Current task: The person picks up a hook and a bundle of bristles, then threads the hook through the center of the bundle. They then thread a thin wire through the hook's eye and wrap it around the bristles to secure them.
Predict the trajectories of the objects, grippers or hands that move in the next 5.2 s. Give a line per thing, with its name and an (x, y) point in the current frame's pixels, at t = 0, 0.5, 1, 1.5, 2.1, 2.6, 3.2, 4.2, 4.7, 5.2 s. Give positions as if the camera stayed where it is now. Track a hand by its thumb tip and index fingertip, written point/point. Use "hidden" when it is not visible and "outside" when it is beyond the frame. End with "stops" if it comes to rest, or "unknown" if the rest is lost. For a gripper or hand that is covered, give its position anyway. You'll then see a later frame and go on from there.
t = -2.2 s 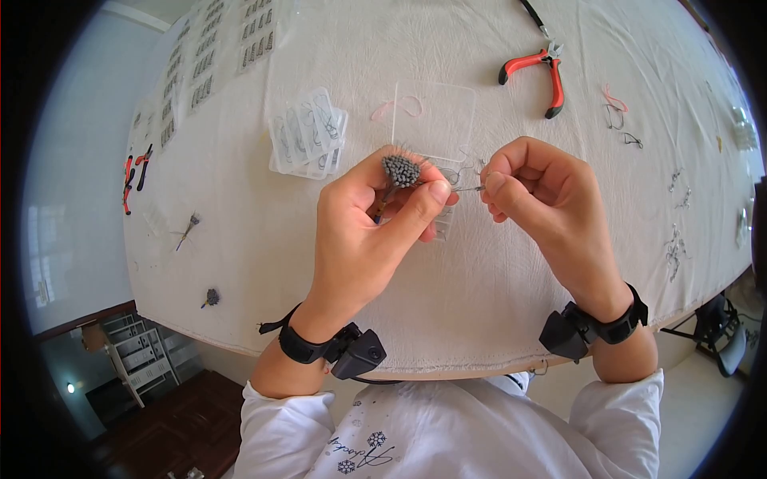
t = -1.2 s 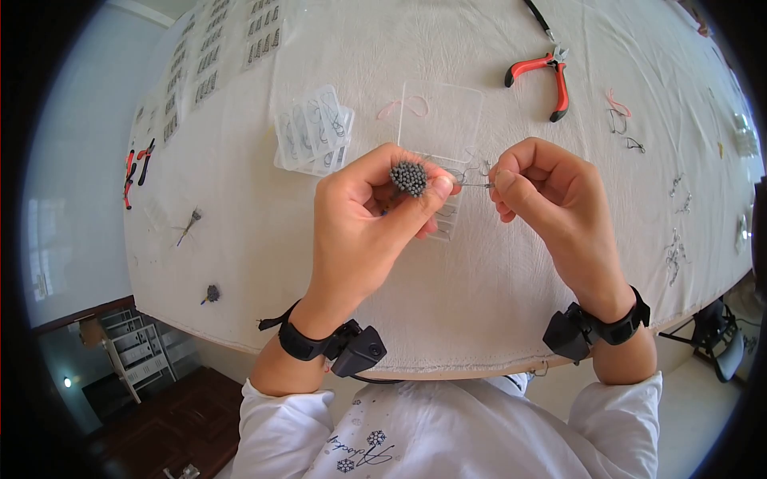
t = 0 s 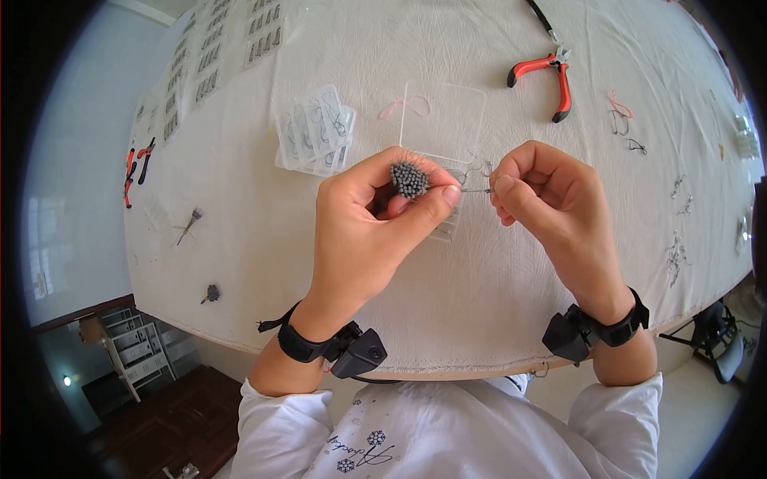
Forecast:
right hand: (501, 185)/(501, 189) (498, 180)/(497, 178) (501, 177)/(496, 178) (504, 181)/(497, 183) (504, 180)/(498, 185) (503, 178)/(500, 186) (503, 174)/(500, 188) stops

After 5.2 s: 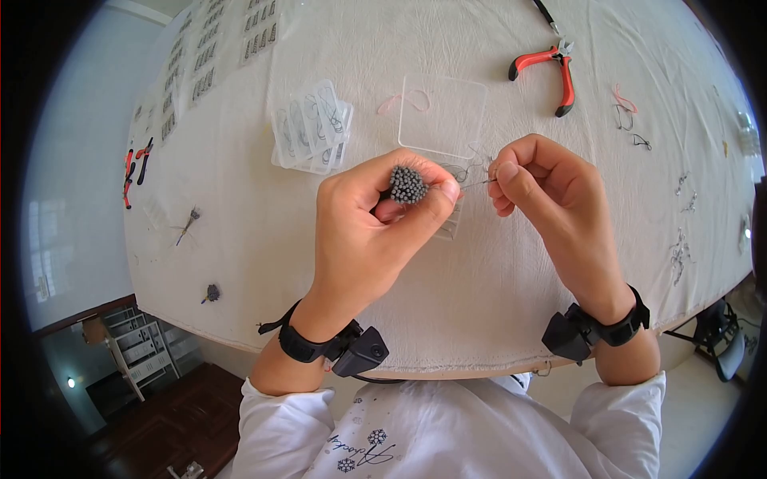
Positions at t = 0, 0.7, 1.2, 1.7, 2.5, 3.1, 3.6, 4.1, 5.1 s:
bundle of grey bead-tipped bristles: (407, 184) (413, 187) (417, 188) (424, 193) (439, 200) (418, 183) (431, 182) (432, 179) (428, 197)
small metal fishing hook: (493, 180) (492, 180) (479, 193) (473, 201) (471, 211) (471, 197) (473, 196) (479, 190) (474, 197)
right hand: (504, 166)/(497, 178) (502, 166)/(498, 178) (498, 184)/(475, 159) (489, 205)/(485, 196) (479, 205)/(481, 205) (483, 197)/(482, 197) (488, 195)/(487, 195) (490, 192)/(491, 193) (488, 200)/(487, 197)

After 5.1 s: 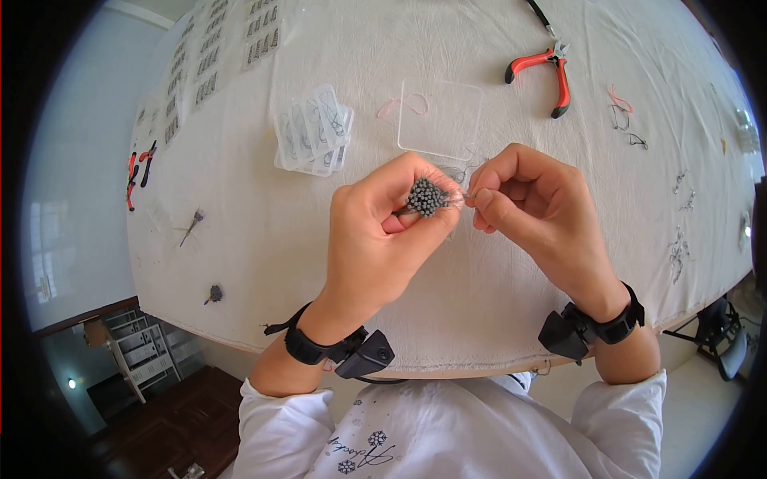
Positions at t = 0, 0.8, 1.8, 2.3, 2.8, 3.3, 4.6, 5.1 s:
bundle of grey bead-tipped bristles: (425, 198) (431, 190) (412, 221) (416, 209) (423, 199) (424, 202) (422, 205) (421, 208)
left hand: (445, 200)/(441, 200) (444, 198)/(443, 191) (452, 208)/(423, 207) (457, 200)/(452, 195) (457, 204)/(446, 206) (461, 206)/(453, 206) (456, 198)/(451, 196) (457, 198)/(449, 199)

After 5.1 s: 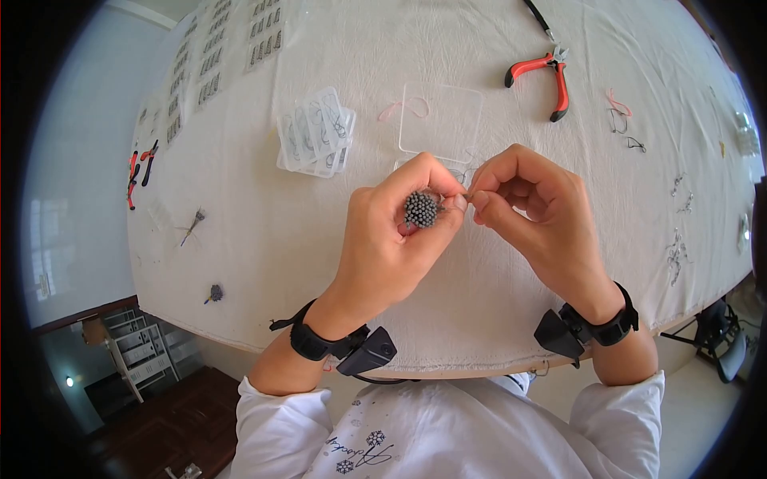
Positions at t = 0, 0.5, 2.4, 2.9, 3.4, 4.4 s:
bundle of grey bead-tipped bristles: (421, 210) (418, 210) (403, 207) (404, 207) (406, 190) (409, 207)
small metal fishing hook: (469, 196) (469, 194) (482, 182) (482, 183) (480, 180) hidden
left hand: (456, 200)/(448, 200) (458, 201)/(450, 201) (451, 192)/(461, 185) (452, 191)/(459, 182) (448, 193)/(450, 184) (451, 191)/(461, 181)
right hand: (481, 196)/(485, 193) (483, 197)/(486, 191) (501, 181)/(495, 146) (499, 182)/(494, 148) (506, 176)/(498, 145) unknown

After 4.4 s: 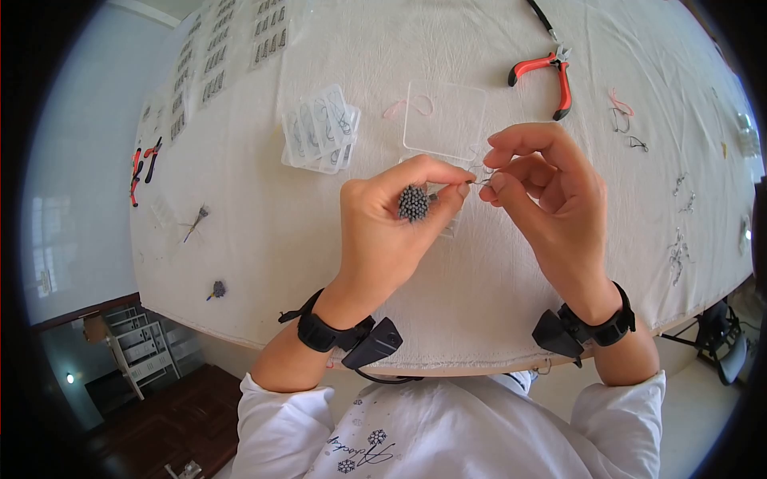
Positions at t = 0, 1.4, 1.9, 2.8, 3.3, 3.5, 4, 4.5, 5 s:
bundle of grey bead-tipped bristles: (413, 202) (412, 194) (414, 195) (400, 190) (408, 191) (410, 193) (413, 195) (409, 191) (415, 200)
left hand: (455, 187)/(465, 177) (447, 187)/(450, 184) (456, 193)/(457, 180) (455, 178)/(444, 180) (459, 184)/(449, 188) stops

